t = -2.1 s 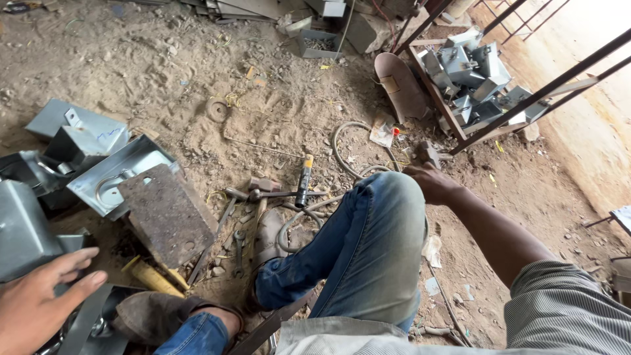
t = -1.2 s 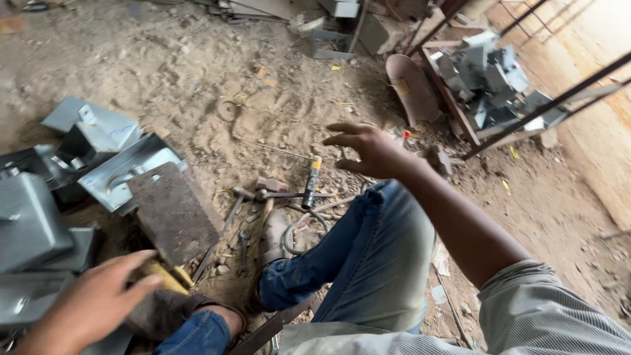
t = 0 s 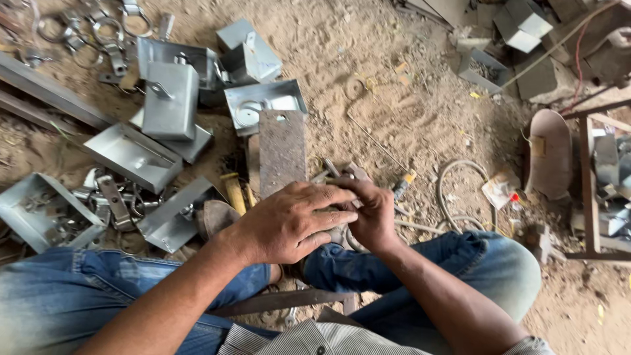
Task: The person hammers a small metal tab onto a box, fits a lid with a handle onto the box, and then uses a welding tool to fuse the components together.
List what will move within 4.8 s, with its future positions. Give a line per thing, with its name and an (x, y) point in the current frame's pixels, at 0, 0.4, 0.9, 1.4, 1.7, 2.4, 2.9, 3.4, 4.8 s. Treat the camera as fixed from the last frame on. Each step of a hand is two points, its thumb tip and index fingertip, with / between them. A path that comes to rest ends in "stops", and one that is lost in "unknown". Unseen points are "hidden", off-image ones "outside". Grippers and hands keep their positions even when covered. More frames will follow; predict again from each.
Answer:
galvanized metal box with tab: (264, 103) (264, 103) (264, 103) (264, 103) (264, 103) (272, 84) (251, 65) (269, 137) (273, 133)
left hand: (332, 243)/(354, 219) (341, 237)/(367, 224) (345, 249)/(370, 230) (299, 191)/(306, 173) (242, 136)/(243, 118) (252, 106)/(251, 101) (226, 60)/(226, 63) (219, 119)/(240, 127) (249, 128)/(242, 126)
right hand: (335, 196)/(333, 183) (344, 203)/(342, 187) (345, 209)/(339, 193) (329, 201)/(329, 166) (311, 230)/(301, 207) (313, 250)/(298, 224) (309, 247)/(294, 220) (313, 250)/(299, 221) (330, 195)/(334, 193)

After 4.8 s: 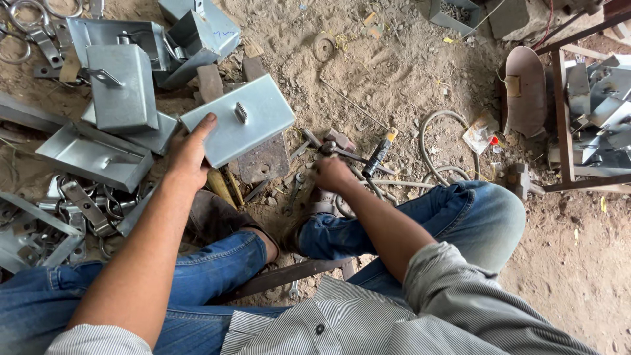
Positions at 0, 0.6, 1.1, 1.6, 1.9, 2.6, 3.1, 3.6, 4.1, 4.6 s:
galvanized metal box with tab: (238, 120) (225, 115) (226, 123) (223, 130) (225, 135) stops
ball-peen hammer with metal handle: (347, 154) (344, 157) (350, 139) (381, 19) (271, 146) (293, 110) (256, 126) (265, 128) (280, 128) (265, 133)
left hand: (212, 117)/(207, 116) (208, 122)/(204, 120) (209, 121)/(207, 121) (210, 120)/(209, 122) (217, 119)/(218, 125) (220, 125)/(219, 127) (221, 126)/(222, 132) stops
right hand: (311, 175)/(315, 173) (344, 162)/(349, 157) (353, 141)/(355, 141) (387, 43)/(380, 43) (302, 148)/(304, 169) (326, 126)/(318, 144) (301, 141)/(302, 165) (303, 139)/(305, 161) (310, 139)/(311, 159) (297, 147)/(306, 167)

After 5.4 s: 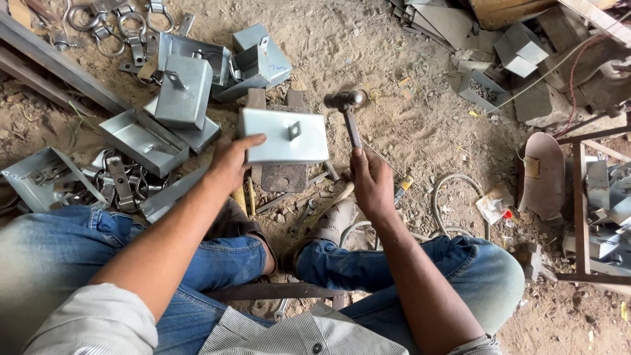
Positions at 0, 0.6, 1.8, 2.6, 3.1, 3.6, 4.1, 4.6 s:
ball-peen hammer with metal handle: (353, 130) (358, 122) (337, 154) (333, 154) (335, 147) (336, 143) (339, 139) (331, 146)
left hand: (262, 141)/(256, 131) (270, 154)/(287, 108) (281, 152)/(291, 114) (279, 154)/(283, 118) (281, 156)/(286, 121) (281, 158)/(283, 125) (279, 157)/(284, 126) (287, 154)/(283, 125)
right hand: (360, 152)/(353, 171) (363, 148)/(353, 168) (348, 168)/(345, 194) (348, 165)/(343, 193) (341, 161)/(338, 186) (344, 164)/(338, 188) (348, 163)/(341, 188) (341, 163)/(338, 190)

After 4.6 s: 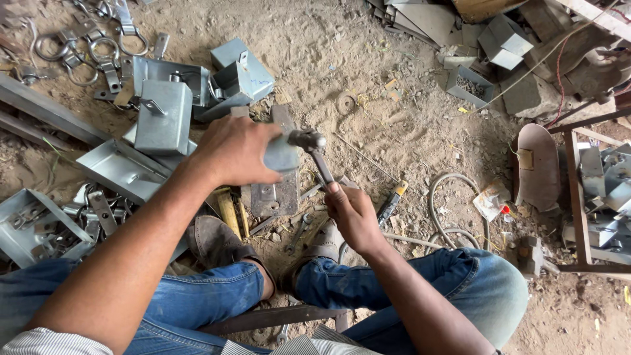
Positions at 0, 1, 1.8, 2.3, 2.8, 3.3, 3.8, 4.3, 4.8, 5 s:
galvanized metal box with tab: (280, 153) (262, 137) (260, 139) (259, 143) (260, 142) (262, 142) (261, 141) stops
ball-peen hammer with metal handle: (321, 167) (321, 168) (379, 168) (359, 157) (354, 156) (371, 166) (374, 166) (371, 167) (369, 167) (325, 160)
left hand: (277, 180)/(270, 150) (258, 127)/(258, 123) (262, 140)/(253, 110) (268, 143)/(241, 111) (271, 143)/(241, 113) (271, 143)/(241, 115) (270, 140)/(240, 111) stops
right hand: (334, 185)/(332, 212) (333, 182)/(332, 206) (381, 184)/(363, 203) (363, 177)/(352, 200) (361, 178)/(349, 202) (373, 185)/(357, 205) (376, 187)/(358, 208) (372, 189)/(354, 208) (366, 188)/(348, 205) (334, 180)/(329, 204)

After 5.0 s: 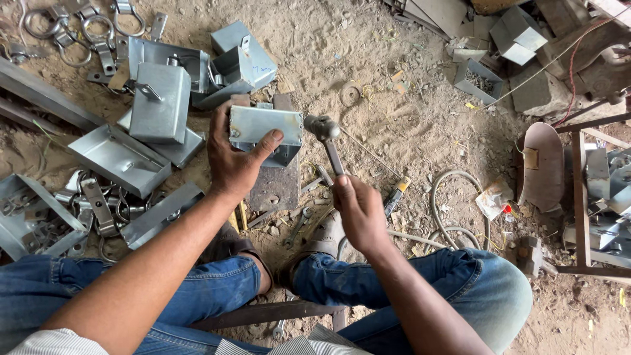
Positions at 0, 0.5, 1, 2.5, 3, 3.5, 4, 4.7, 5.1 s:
galvanized metal box with tab: (265, 133) (263, 134) (266, 134) (262, 127) (267, 120) (269, 132) (277, 140) (261, 135) (264, 137)
ball-peen hammer with metal handle: (333, 157) (337, 151) (335, 164) (325, 157) (316, 144) (359, 204) (368, 179) (330, 161) (329, 165)
left hand: (278, 134)/(244, 105) (272, 135)/(247, 107) (268, 131)/(247, 105) (269, 125)/(249, 103) (265, 122)/(253, 102) (264, 136)/(247, 115) (281, 139)/(266, 118) (259, 137)/(247, 129) (268, 138)/(252, 124)
right hand: (342, 178)/(336, 201) (348, 177)/(340, 202) (351, 183)/(346, 212) (334, 173)/(336, 197) (330, 164)/(325, 188) (356, 177)/(343, 182) (372, 183)/(363, 194) (335, 166)/(330, 187) (334, 171)/(330, 196)

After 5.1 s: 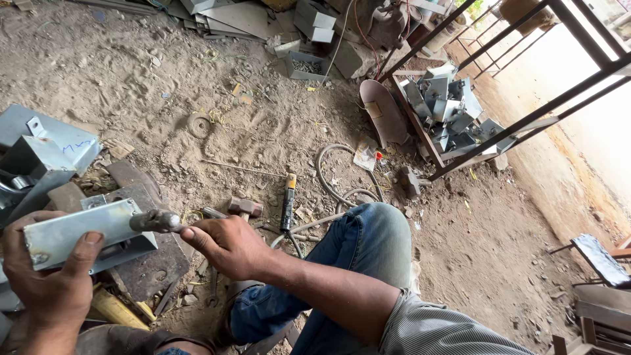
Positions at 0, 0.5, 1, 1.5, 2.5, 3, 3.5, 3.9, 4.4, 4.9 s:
galvanized metal box with tab: (89, 239) (87, 242) (113, 232) (85, 259) (80, 259) (80, 258) (85, 261) (83, 261) (90, 253) (62, 267)
ball-peen hammer with metal handle: (179, 227) (180, 224) (218, 214) (182, 238) (187, 242) (194, 219) (203, 217) (189, 220) (193, 221) (198, 230)
left hand: (94, 237)/(64, 234) (90, 239)/(60, 234) (113, 229)/(85, 212) (88, 259)/(54, 242) (83, 259)/(51, 240) (82, 259)/(52, 239) (87, 261)/(65, 240) (81, 274)/(46, 231) (43, 253)/(45, 242) (101, 257)/(97, 219)
right hand: (185, 232)/(203, 252) (185, 226)/(199, 251) (214, 216)/(222, 239) (190, 235)/(201, 259) (198, 240)/(211, 259) (199, 226)/(208, 252) (204, 227)/(213, 252) (197, 227)/(205, 250) (192, 232)/(205, 251) (205, 234)/(215, 256)

